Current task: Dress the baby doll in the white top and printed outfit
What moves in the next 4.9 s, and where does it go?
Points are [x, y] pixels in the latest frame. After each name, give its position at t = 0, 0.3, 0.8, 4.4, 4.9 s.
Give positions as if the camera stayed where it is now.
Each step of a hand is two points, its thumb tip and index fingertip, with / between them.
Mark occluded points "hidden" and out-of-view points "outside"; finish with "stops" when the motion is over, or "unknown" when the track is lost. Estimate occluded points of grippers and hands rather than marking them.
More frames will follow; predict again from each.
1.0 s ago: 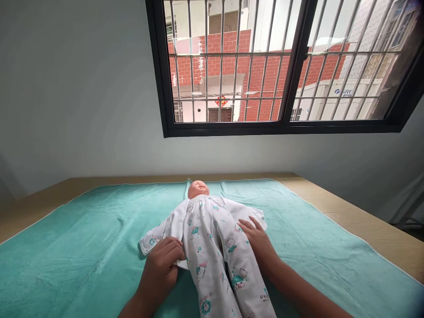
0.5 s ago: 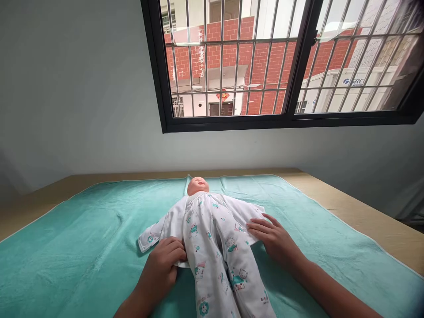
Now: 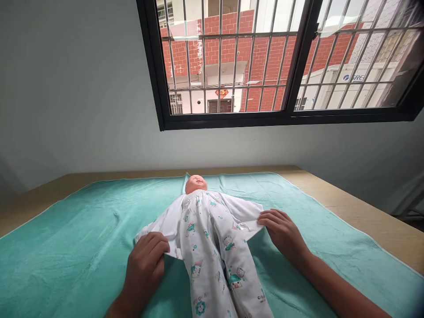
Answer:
left hand: [157, 248]/[167, 256] [148, 237]/[153, 230] [150, 225]/[162, 222] unknown
right hand: [265, 222]/[258, 225] [268, 215]/[263, 212] [257, 207]/[255, 201] unknown

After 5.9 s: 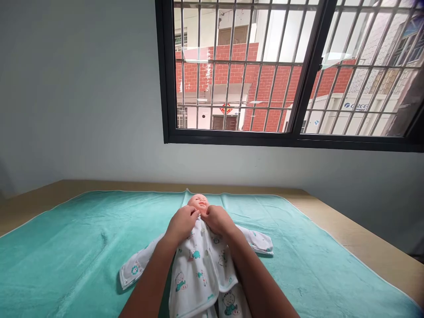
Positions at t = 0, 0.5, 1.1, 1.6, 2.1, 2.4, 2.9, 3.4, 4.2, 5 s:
left hand: [197, 212]/[198, 223] [202, 215]/[202, 221] [203, 209]/[204, 212] [203, 210]/[204, 211] [201, 210]/[200, 209] [202, 212]/[200, 206] [200, 217]/[197, 206] [200, 218]/[201, 207] [201, 217]/[203, 208] [204, 218]/[202, 223]
right hand: [202, 215]/[206, 223] [207, 210]/[210, 213] [204, 210]/[208, 212] [202, 209]/[202, 213] [200, 215]/[201, 216] [199, 216]/[199, 216] [199, 214]/[201, 214] [199, 209]/[205, 216] stops

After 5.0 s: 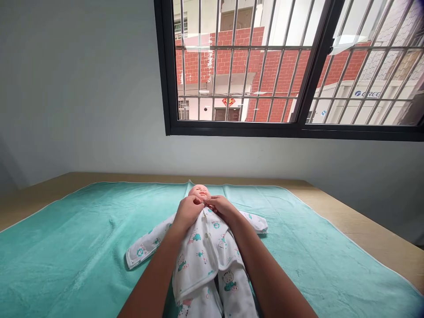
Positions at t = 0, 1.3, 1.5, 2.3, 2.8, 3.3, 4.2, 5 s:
left hand: [207, 205]/[204, 210] [198, 213]/[197, 217] [203, 219]/[203, 221] [208, 217]/[202, 219] [208, 219]/[205, 223] [212, 217]/[206, 226] [206, 222]/[204, 222] [213, 246]/[208, 250]
right hand: [202, 202]/[209, 206] [203, 212]/[214, 215] [207, 226]/[218, 225] [212, 215]/[214, 219] [213, 218]/[211, 219] [207, 220]/[210, 217] [211, 218]/[213, 218] [213, 250]/[219, 251]

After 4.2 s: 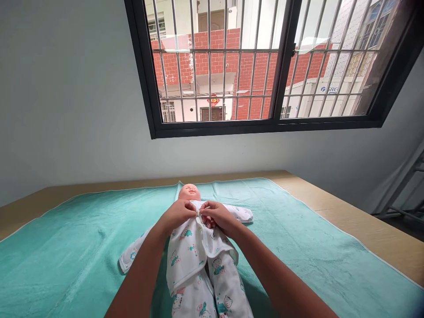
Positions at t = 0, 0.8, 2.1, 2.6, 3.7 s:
left hand: [195, 216]/[193, 216] [202, 236]/[197, 241] [200, 233]/[196, 240] [202, 232]/[195, 245] [199, 229]/[194, 235]
right hand: [200, 212]/[201, 212] [202, 239]/[207, 239] [202, 238]/[204, 235] [199, 235]/[202, 236] [199, 232]/[204, 230]

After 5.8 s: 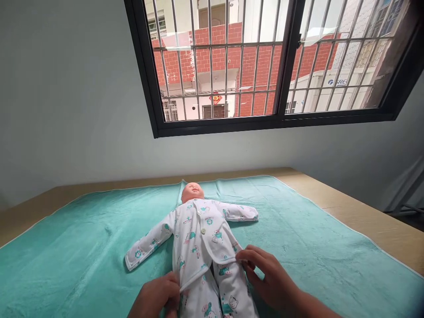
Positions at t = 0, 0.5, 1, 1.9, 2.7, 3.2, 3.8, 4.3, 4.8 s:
right hand: [246, 265]/[236, 263] [252, 270]/[242, 273] [252, 210]/[256, 213] [262, 207]/[261, 205] [245, 221]/[240, 208] [200, 209]/[197, 204] [186, 212]/[186, 208] [199, 292]/[193, 245] unknown

